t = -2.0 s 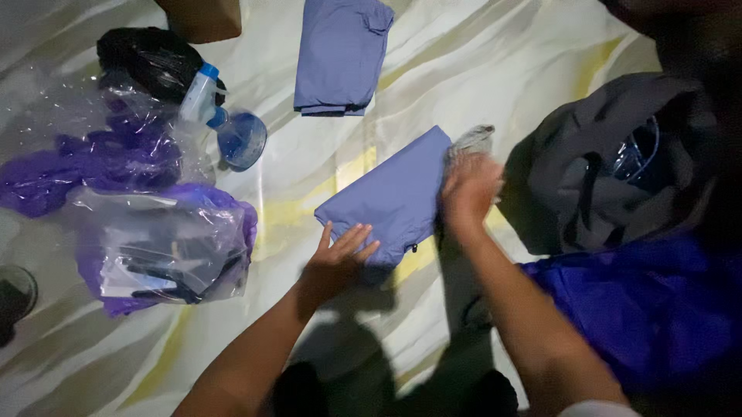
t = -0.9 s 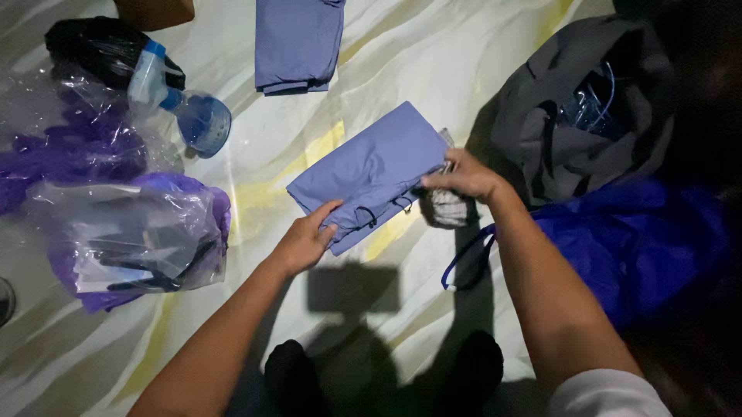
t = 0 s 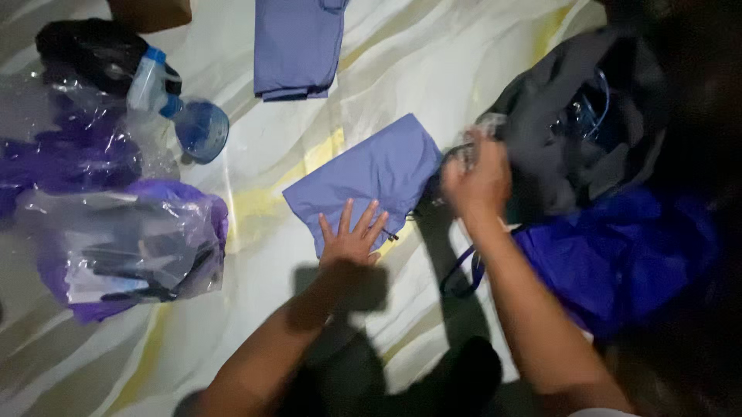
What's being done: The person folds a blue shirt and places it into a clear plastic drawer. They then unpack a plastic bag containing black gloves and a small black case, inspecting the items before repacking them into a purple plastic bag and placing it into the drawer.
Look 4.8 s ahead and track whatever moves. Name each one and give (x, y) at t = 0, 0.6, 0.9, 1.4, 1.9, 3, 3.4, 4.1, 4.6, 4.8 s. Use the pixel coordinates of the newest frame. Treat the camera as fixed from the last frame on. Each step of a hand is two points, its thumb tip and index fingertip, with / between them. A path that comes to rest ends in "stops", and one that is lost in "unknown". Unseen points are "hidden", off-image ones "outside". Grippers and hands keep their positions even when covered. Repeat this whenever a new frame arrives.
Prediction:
folded blue garment: (365, 183) (373, 183) (399, 180) (406, 161) (388, 173) (509, 207) hidden hidden hidden hidden
checkered rag: (475, 141) (447, 157) (399, 185) (392, 174) (476, 190) (580, 283) stops
left hand: (380, 255)/(384, 212) (386, 257)/(383, 218) (371, 239)/(370, 217) (339, 192)/(337, 174) (354, 187)/(342, 198) outside/(400, 58) unknown
right hand: (451, 163)/(461, 141) (438, 174)/(436, 148) (377, 204)/(370, 181) (366, 184)/(369, 169) (470, 198)/(490, 185) outside/(634, 20) unknown

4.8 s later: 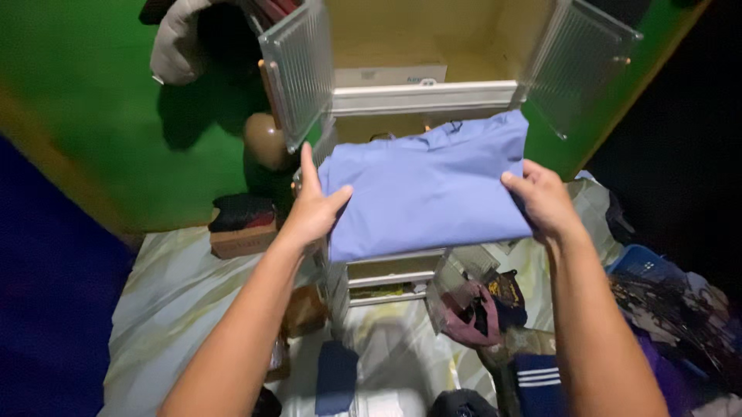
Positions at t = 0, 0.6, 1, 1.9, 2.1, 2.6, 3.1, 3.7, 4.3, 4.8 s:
folded blue garment: (427, 191) (435, 41) (406, 38) (401, 52) (409, 43) hidden hidden hidden hidden hidden
folded blue garment: (336, 378) (336, 378) (336, 378) (336, 378) (336, 378) (336, 378) (336, 378) (343, 362) (379, 379) (385, 398)
checkered rag: outside outside outside outside outside outside outside outside (426, 411) (388, 381)
left hand: (347, 185)/(307, 144) (363, 29)/(372, 19) outside/(351, 0) (391, 28)/(378, 11) (399, 29)/(387, 10) (412, 238)/(414, 231) outside (354, 412)/(347, 394) (365, 416)/(374, 396) outside/(356, 408)
right hand: (501, 176)/(500, 177) (487, 39)/(500, 32) (442, 19)/(453, 6) (411, 29)/(418, 22) (419, 15)/outside (457, 219)/(457, 216) outside outside (435, 402)/(434, 403) (381, 401)/(387, 390)

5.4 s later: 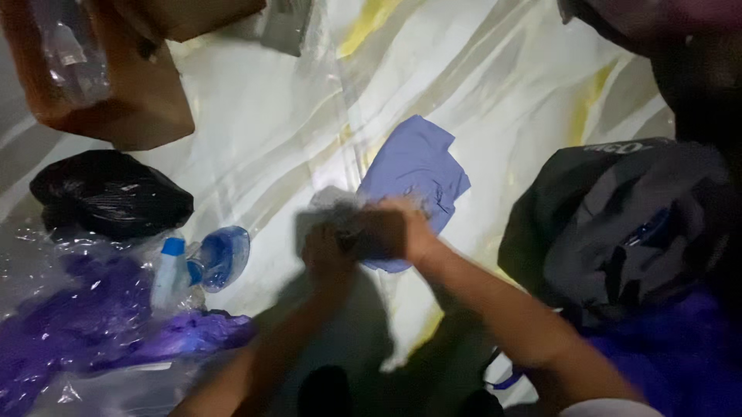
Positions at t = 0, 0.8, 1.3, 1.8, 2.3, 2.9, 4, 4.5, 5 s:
folded blue garment: (412, 185) (417, 170) (427, 264) (439, 231) (469, 225) (473, 179) (456, 191) (484, 185) (465, 193)
checkered rag: (348, 214) (510, 157) (552, 177) (524, 146) (497, 117) (377, 159) (547, 99) (428, 205) (571, 144)
left hand: (355, 248)/(333, 223) (386, 185)/(381, 156) (389, 263)/(376, 239) (393, 248)/(368, 249) (414, 234)/(365, 216) (417, 224)/(401, 199) (381, 210)/(366, 204) (381, 208)/(378, 215) (393, 230)/(375, 193)
right hand: (367, 225)/(364, 217) (520, 150)/(522, 148) (558, 179)/(557, 183) (616, 92)/(612, 78) (515, 145)/(518, 133) (411, 177)/(410, 163) (535, 132)/(555, 102) (438, 251)/(425, 218) (572, 182)/(576, 168)

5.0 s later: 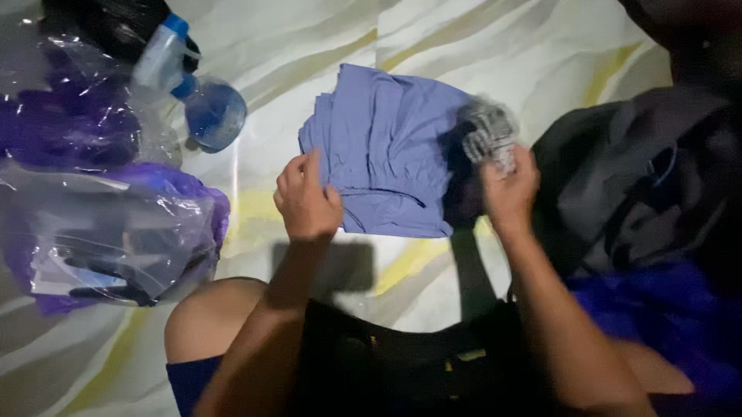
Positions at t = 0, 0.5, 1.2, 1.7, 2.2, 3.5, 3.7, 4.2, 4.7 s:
folded blue garment: (388, 153) (394, 149) (426, 118) (416, 125) (414, 145) (412, 136) (415, 135) (378, 54) (418, 118)
checkered rag: (489, 133) (477, 166) (357, 163) (535, 114) (499, 125) (427, 48) (458, 60) (541, 27) (387, 131)
left hand: (329, 190)/(315, 150) (362, 195)/(368, 176) (399, 44)/(389, 32) (392, 176)/(376, 148) (371, 148)/(357, 145) (416, 188)/(365, 160) (395, 182)/(372, 177) (388, 132)/(392, 120) (394, 178)/(367, 149)
right hand: (485, 164)/(491, 154) (462, 186)/(483, 169) (369, 180)/(369, 169) (532, 127)/(537, 115) (471, 144)/(501, 121) (439, 87)/(441, 66) (467, 55)/(468, 55) (563, 17)/(560, 23) (398, 154)/(388, 140)

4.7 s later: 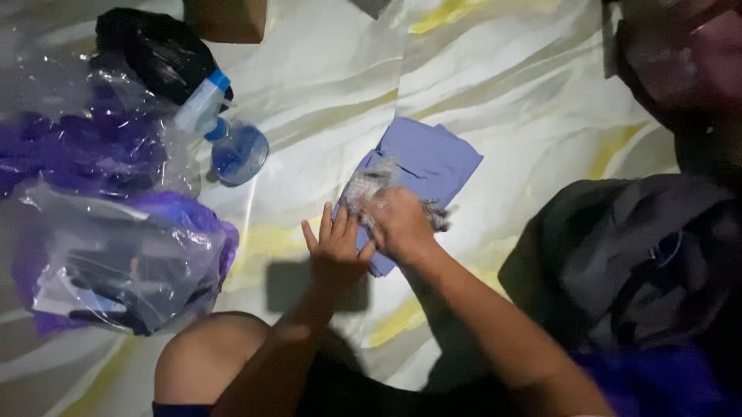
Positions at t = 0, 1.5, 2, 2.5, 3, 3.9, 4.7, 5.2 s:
folded blue garment: (412, 180) (409, 182) (402, 192) (415, 180) (409, 173) (385, 275) (644, 181) hidden
checkered rag: (377, 191) (368, 192) (376, 169) (363, 243) (350, 210) (518, 187) stops
left hand: (377, 235)/(354, 201) (348, 225)/(343, 204) (353, 230)/(344, 215) (346, 209)/(352, 190) (325, 193)/(321, 185) (358, 324)/(344, 289) unknown
right hand: (385, 210)/(377, 194) (384, 221)/(367, 201) (390, 192)/(385, 180) (355, 263)/(360, 252) (367, 235)/(354, 218) (407, 269)/(410, 251) unknown

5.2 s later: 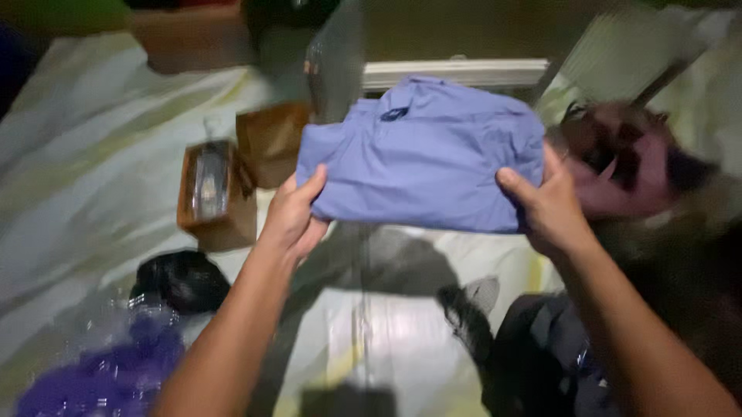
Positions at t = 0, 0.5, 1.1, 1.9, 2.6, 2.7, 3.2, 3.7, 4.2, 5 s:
folded blue garment: (423, 160) outside hidden hidden outside outside outside hidden hidden hidden
clear plastic bag with dark items: (169, 399) (169, 399) (169, 399) (169, 399) (169, 399) (169, 399) (169, 399) (169, 399) (169, 399) (218, 305)
left hand: (321, 168)/(336, 155) outside unknown
right hand: (500, 176)/(507, 144) outside unknown

